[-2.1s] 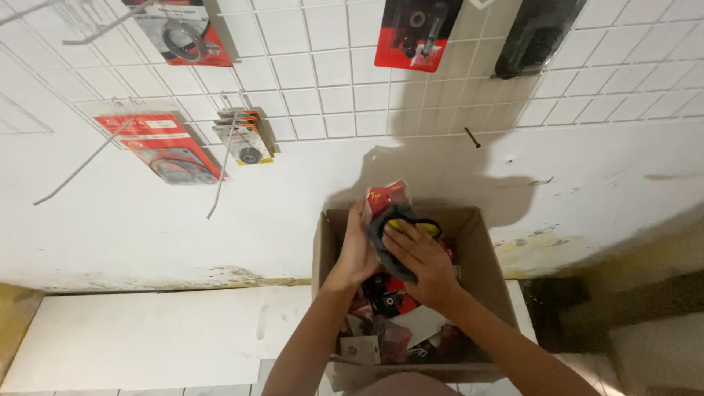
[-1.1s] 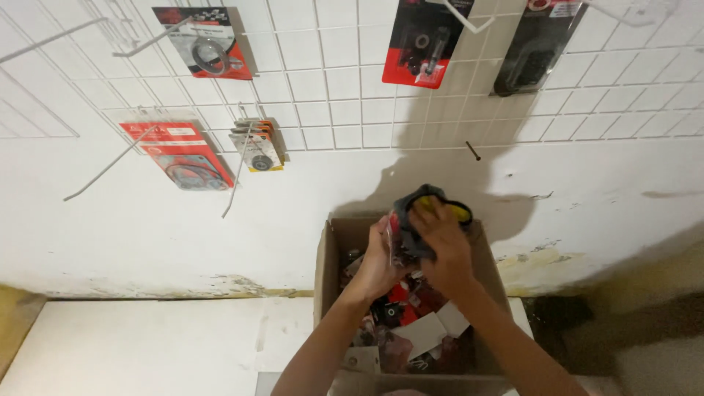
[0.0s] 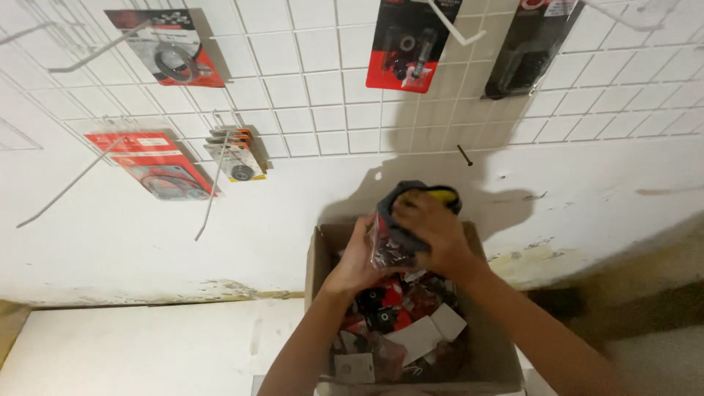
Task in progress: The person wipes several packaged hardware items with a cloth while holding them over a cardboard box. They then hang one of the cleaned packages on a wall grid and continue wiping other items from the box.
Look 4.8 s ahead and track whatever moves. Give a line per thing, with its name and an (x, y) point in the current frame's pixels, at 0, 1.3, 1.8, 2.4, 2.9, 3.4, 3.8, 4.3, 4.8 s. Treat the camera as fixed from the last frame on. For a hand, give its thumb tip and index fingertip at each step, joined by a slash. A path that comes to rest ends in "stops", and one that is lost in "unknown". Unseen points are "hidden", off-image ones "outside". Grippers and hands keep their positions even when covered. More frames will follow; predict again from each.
red blister pack of rollers: (393, 240) (363, 243) (377, 238) (388, 199) (394, 175) hidden hidden hidden outside
dark gray and yellow cloth: (416, 211) (408, 263) (401, 274) stops
left hand: (390, 245)/(387, 218) (353, 221)/(349, 221) (375, 232)/(372, 214) (364, 223)/(348, 187) (364, 216)/(346, 172) unknown
right hand: (408, 259)/(390, 222) (431, 263)/(421, 239) (413, 260)/(416, 243) (414, 227)/(411, 213) (429, 209)/(427, 173) unknown

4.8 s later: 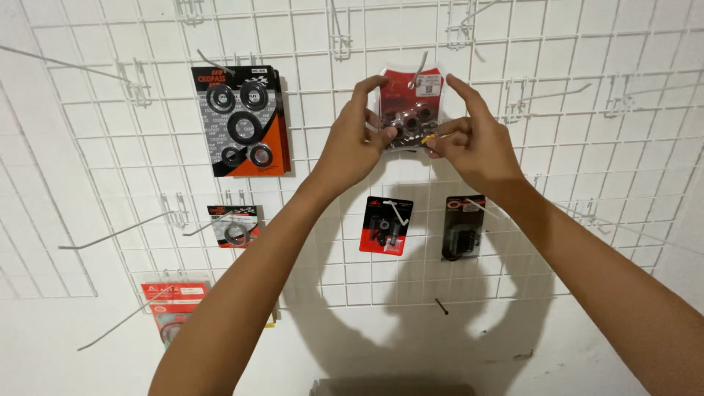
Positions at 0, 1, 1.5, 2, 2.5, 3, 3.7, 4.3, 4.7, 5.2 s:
red blister pack of rollers: (410, 108) (401, 121) (409, 121) hidden hidden hidden hidden hidden hidden hidden
left hand: (388, 133)/(384, 79) (386, 138)/(375, 97) (385, 171)/(367, 134) outside/(393, 387) outside outside outside outside outside outside
right hand: (435, 146)/(451, 79) (421, 145)/(431, 93) (442, 167)/(447, 117) (455, 388)/(457, 376) outside outside outside outside outside outside

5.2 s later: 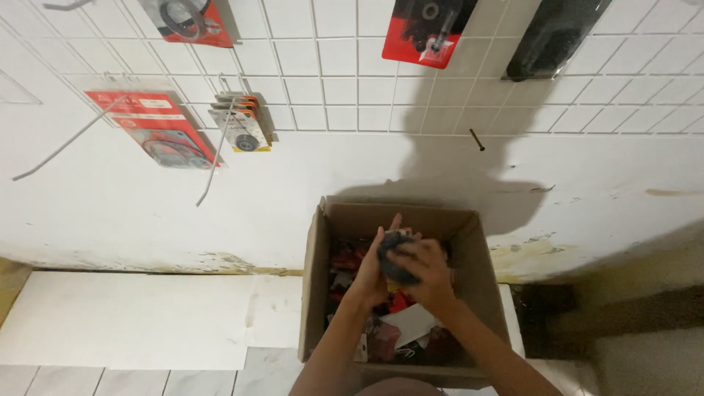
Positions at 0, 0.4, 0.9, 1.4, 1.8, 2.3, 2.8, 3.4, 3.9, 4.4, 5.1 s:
dark gray and yellow cloth: (399, 256) (406, 254) (404, 251) (397, 257) (400, 266) (410, 276) (408, 257) (419, 247) (403, 254) (434, 222) (424, 220)
white and yellow carded seal pack: (397, 262) (395, 264) (391, 257) (393, 249) (395, 249) (379, 250) (405, 266) (402, 261) (404, 247) (408, 241) (409, 241)
left hand: (379, 229)/(398, 219) (384, 229)/(405, 225) (376, 222)/(403, 217) (376, 223)/(401, 219) (370, 225)/(392, 219) (345, 228)/(371, 217) (398, 258)/(400, 231) (382, 231)/(407, 225) (384, 221)/(410, 214) (388, 200)/(418, 202) (385, 207)/(411, 205)
right hand: (407, 256)/(394, 247) (400, 260)/(395, 250) (403, 253)/(394, 244) (391, 284)/(385, 261) (388, 276)/(385, 269) (400, 281)/(393, 275) (407, 252)/(395, 247) (414, 252)/(409, 245) (399, 253)/(392, 250) (424, 232)/(414, 222) (409, 226)/(403, 219)

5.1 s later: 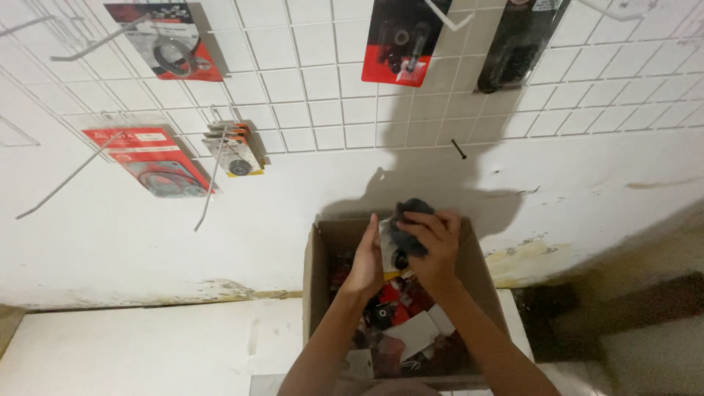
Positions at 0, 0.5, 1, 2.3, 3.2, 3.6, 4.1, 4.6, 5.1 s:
dark gray and yellow cloth: (412, 227) (396, 232) (406, 226) (423, 261) (394, 257) (414, 240) (394, 256) (395, 264) (416, 234)
white and yellow carded seal pack: (395, 246) (383, 244) (389, 243) (401, 237) (392, 257) (389, 260) (393, 253) (393, 258) (393, 262)
left hand: (375, 216)/(400, 213) (372, 196)/(396, 199) (375, 200)/(396, 204) (400, 244)/(388, 230) (385, 248)/(398, 244) (381, 256)/(385, 256) (377, 256)/(384, 259) (372, 256)/(380, 263) (373, 253)/(378, 263)
right hand: (399, 233)/(393, 227) (385, 243)/(381, 238) (393, 240)/(391, 234) (391, 248)/(427, 230) (383, 269)/(387, 255) (395, 254)/(406, 247) (390, 259)/(389, 250) (386, 272)/(388, 272) (401, 239)/(405, 234)

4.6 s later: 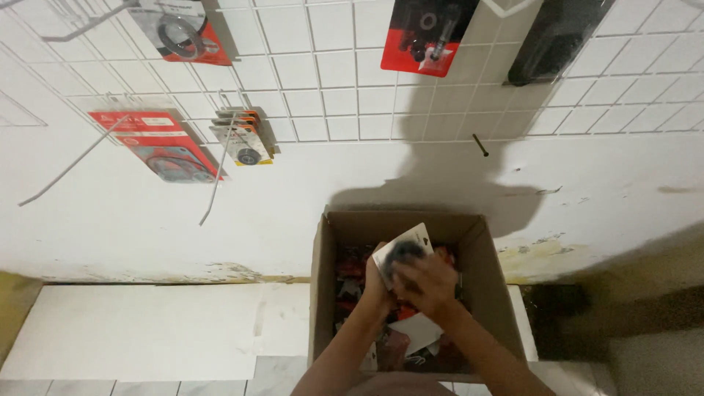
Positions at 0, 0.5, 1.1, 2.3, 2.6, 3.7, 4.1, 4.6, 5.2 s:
dark gray and yellow cloth: (406, 262) (429, 232) (398, 270) (404, 249) (415, 232) (423, 232) (423, 228) (410, 230) (404, 228)
white and yellow carded seal pack: (403, 253) (403, 257) (397, 243) (408, 232) (404, 235) (405, 237) (396, 224) (406, 222) (400, 231)
left hand: (381, 250)/(389, 257) (382, 247)/(387, 257) (386, 238)/(391, 245) (393, 221)/(400, 231) (409, 238)/(404, 247) (393, 223)/(405, 220) (384, 225)/(391, 219) (399, 231)/(405, 220) (389, 233)/(393, 226)
right hand: (396, 270)/(398, 269) (413, 236)/(418, 232) (386, 277)/(389, 269) (393, 255)/(395, 243) (402, 236)/(410, 231) (419, 219)/(423, 216) (414, 224)/(419, 218) (400, 231)/(410, 223) (394, 235)/(400, 227)

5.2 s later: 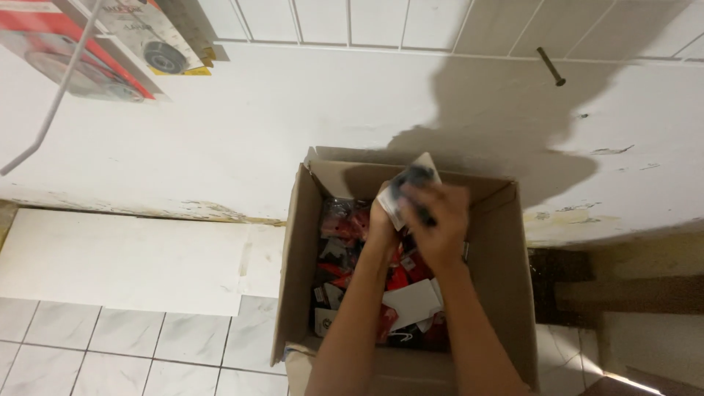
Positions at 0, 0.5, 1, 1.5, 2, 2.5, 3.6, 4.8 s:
dark gray and yellow cloth: (415, 192) (457, 189) (457, 194) (461, 195) (475, 204) (482, 207) (467, 199) (480, 196)
white and yellow carded seal pack: (407, 191) (418, 206) (426, 212) (422, 201) (434, 191) (447, 197) (438, 199) (446, 203)
left hand: (393, 194)/(400, 185) (411, 200)/(423, 190) (426, 192)/(432, 172) (412, 194)/(431, 186) (410, 191)/(396, 157) (462, 225)/(442, 173) (432, 186)/(440, 178) (432, 196)/(437, 187)
right hand: (401, 202)/(410, 191) (438, 189)/(445, 180) (448, 187)/(456, 176) (459, 177)/(487, 173) (459, 186)/(490, 173) (487, 180)/(503, 173) (449, 193)/(460, 185) (459, 191)/(473, 186)

